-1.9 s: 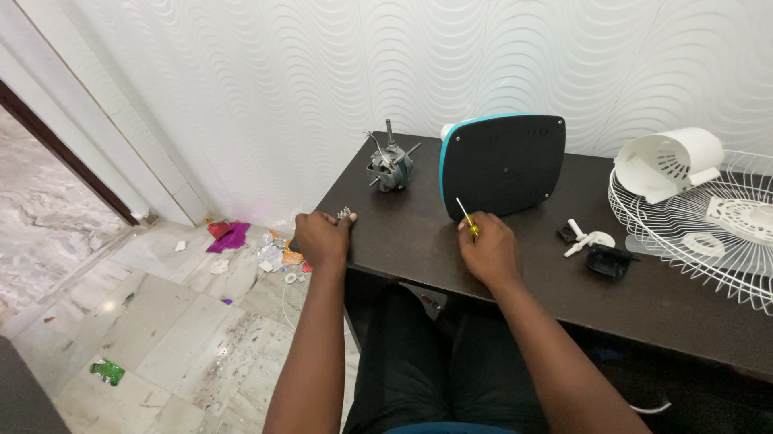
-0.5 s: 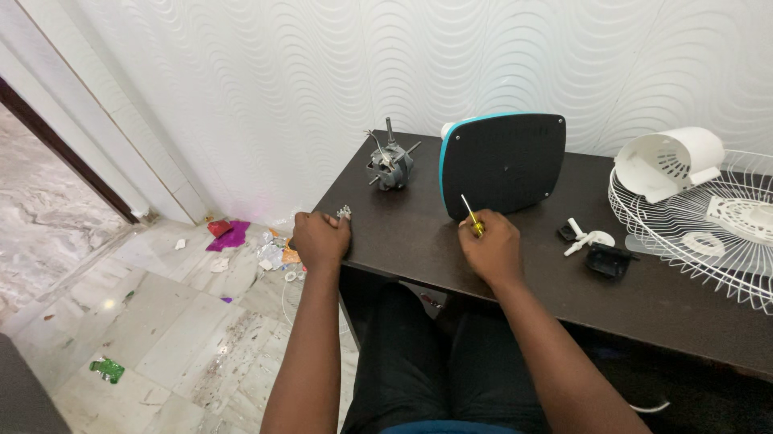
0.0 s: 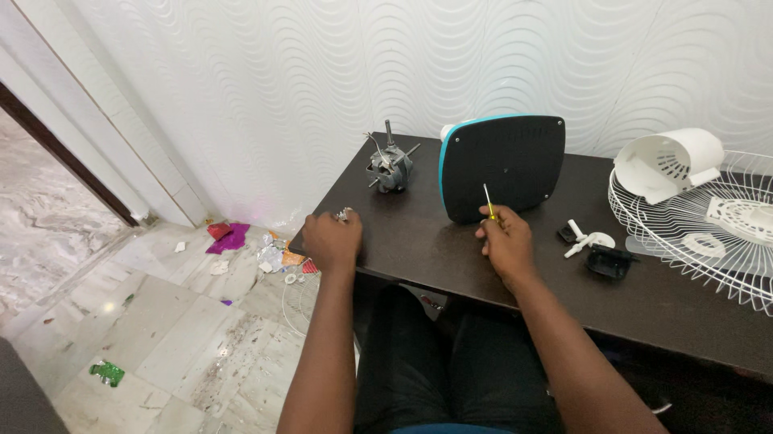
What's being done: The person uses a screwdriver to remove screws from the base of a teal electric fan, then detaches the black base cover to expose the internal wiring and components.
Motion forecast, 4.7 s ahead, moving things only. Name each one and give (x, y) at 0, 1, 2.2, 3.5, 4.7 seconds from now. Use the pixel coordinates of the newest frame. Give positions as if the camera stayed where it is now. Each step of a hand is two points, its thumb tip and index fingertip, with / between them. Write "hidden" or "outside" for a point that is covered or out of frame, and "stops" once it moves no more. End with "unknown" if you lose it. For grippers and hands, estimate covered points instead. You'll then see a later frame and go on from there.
yellow-handled screwdriver: (490, 209) (521, 211) (534, 215) (531, 214) (523, 222)
teal fan base with black cover: (502, 166) (478, 163) (475, 161) (473, 165) (467, 171)
small silver screw: (546, 197) hidden (517, 198) (516, 199) (510, 205)
left hand: (349, 211)/(338, 225) (427, 187)/(412, 176) (426, 186)/(415, 177) (419, 176)/(413, 174) (407, 174)/(417, 192)
right hand: (487, 221)/(480, 210) (514, 217)/(527, 212) (530, 218)/(538, 215) (534, 214)/(536, 218) (520, 224)/(526, 221)

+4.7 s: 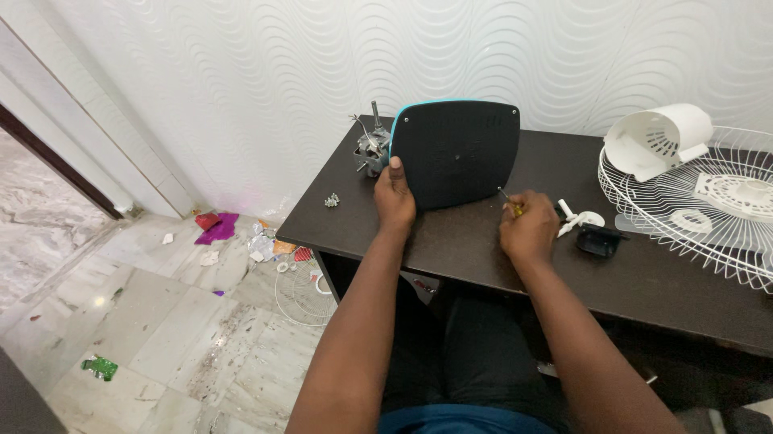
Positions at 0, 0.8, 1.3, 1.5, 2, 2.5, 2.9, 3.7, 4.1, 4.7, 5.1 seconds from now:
right hand: (510, 207)/(515, 204) (516, 202)/(529, 191) (521, 198)/(529, 191) (512, 211)/(519, 187) (503, 205)/(520, 199) (507, 206)/(517, 206) (502, 210)/(515, 213) (502, 212)/(516, 204) stops

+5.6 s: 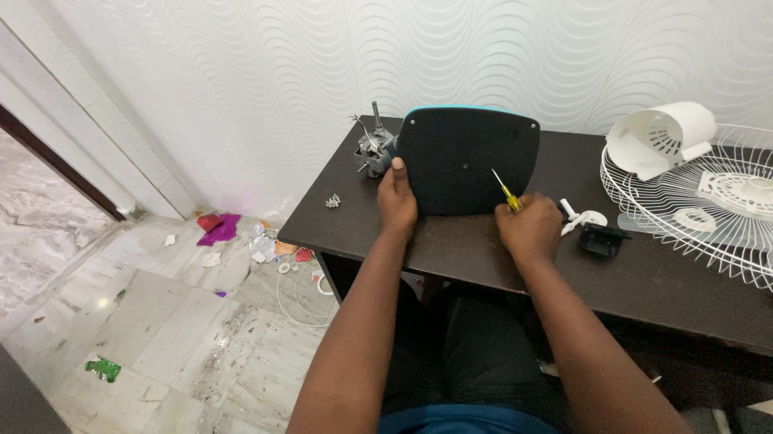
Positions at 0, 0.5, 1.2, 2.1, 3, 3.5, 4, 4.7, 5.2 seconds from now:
yellow-handled screwdriver: (507, 193) (503, 197) (487, 203) (487, 202) (483, 202) stops
teal fan base with black cover: (467, 160) (490, 144) stops
small silver screw: hidden hidden hidden hidden hidden (380, 206) (380, 206) (373, 204) (351, 203)
left hand: (397, 160)/(409, 168) (448, 180)/(414, 161) (474, 213)/(473, 205) (399, 214)/(388, 209) (398, 213)/(358, 213) (373, 210)/(335, 221) (384, 221)/(374, 219) (383, 218)/(380, 203) (362, 216)/(357, 203)
right hand: (502, 210)/(516, 212) (496, 204)/(505, 204) (479, 211)/(483, 207) stops

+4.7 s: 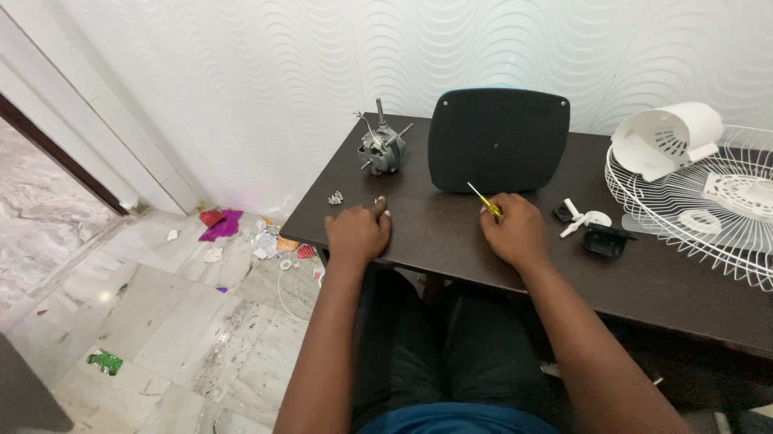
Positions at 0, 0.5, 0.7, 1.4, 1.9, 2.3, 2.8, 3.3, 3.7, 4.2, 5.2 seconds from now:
yellow-handled screwdriver: (486, 201) (484, 200) (483, 201) (482, 201) (513, 188) (549, 179) (541, 181) (521, 182) (518, 184) (520, 183) (509, 180)
small silver screw: (376, 200) (354, 200) (345, 199) hidden hidden hidden hidden hidden hidden hidden hidden
left hand: (385, 215)/(383, 200) (364, 212)/(360, 200) (359, 213)/(354, 200) (352, 210)/(347, 199) (371, 206)/(352, 205) (437, 188)/(413, 170) (449, 183)/(425, 162) (455, 185)/(432, 168) (455, 174)/(434, 172) (459, 185)/(436, 176) (451, 184)/(436, 162)
right hand: (485, 212)/(488, 207) (485, 212)/(487, 208) (484, 213)/(488, 209) (484, 213)/(488, 209) (513, 198)/(520, 189) (538, 197)/(552, 185) (531, 190)/(540, 180) (517, 194)/(525, 179) (514, 196)/(522, 181) (517, 197)/(525, 182) (503, 191)/(515, 177)

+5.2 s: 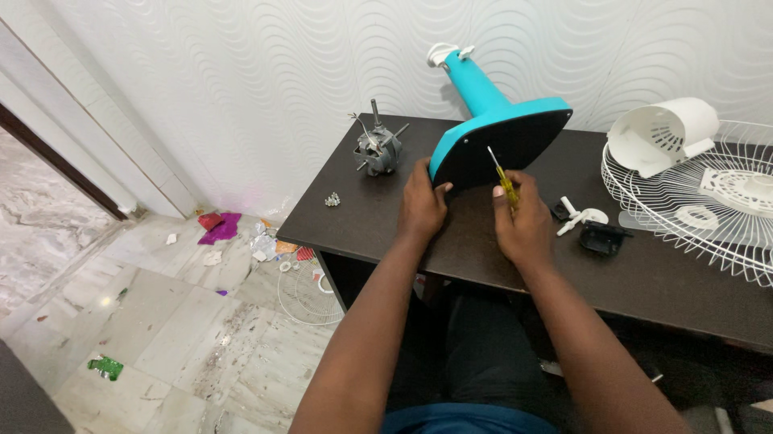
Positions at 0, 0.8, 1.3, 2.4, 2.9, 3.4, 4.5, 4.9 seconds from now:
teal fan base with black cover: (496, 135) (469, 132) (478, 144) (495, 125) (491, 127) (482, 129) (476, 136) (470, 138)
left hand: (447, 184)/(431, 162) (451, 181)/(424, 160) (446, 173)/(431, 168) (467, 188)/(447, 175) (447, 167)/(436, 172) (439, 169)/(417, 154) (468, 191)/(445, 175) (438, 166)/(395, 150)

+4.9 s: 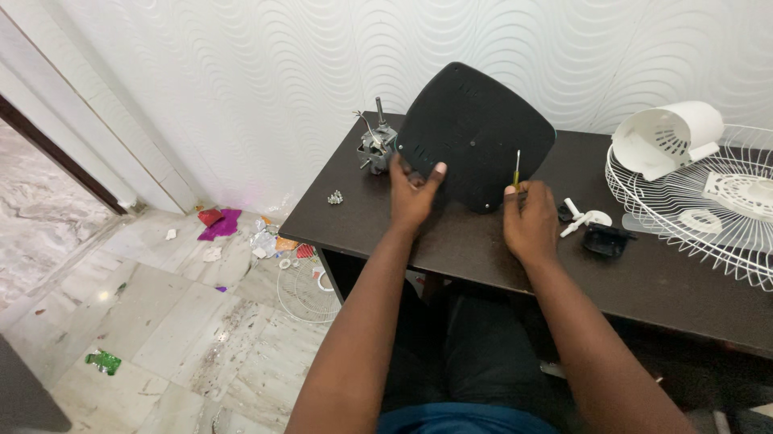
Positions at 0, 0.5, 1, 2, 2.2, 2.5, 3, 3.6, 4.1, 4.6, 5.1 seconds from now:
yellow-handled screwdriver: (516, 176) (524, 177) (521, 176) (481, 213) stops
teal fan base with black cover: (475, 137) (455, 155) (489, 148) (494, 138) stops
left hand: (442, 166)/(399, 149) (407, 161)/(378, 151) (446, 173)/(414, 168) (452, 178)/(437, 171) (455, 177)/(434, 170) (456, 182)/(431, 167) (457, 184)/(439, 170) (456, 185)/(438, 169) (457, 184)/(439, 168) stops
right hand: (508, 188)/(520, 190) (513, 187)/(525, 188) (510, 191)/(522, 194) (475, 214)/(487, 213) (475, 215)/(485, 217) (475, 212)/(485, 216) (473, 211)/(487, 214) (475, 210)/(480, 198) (481, 211)/(484, 201) (474, 214)/(483, 193) (476, 215)/(481, 202)

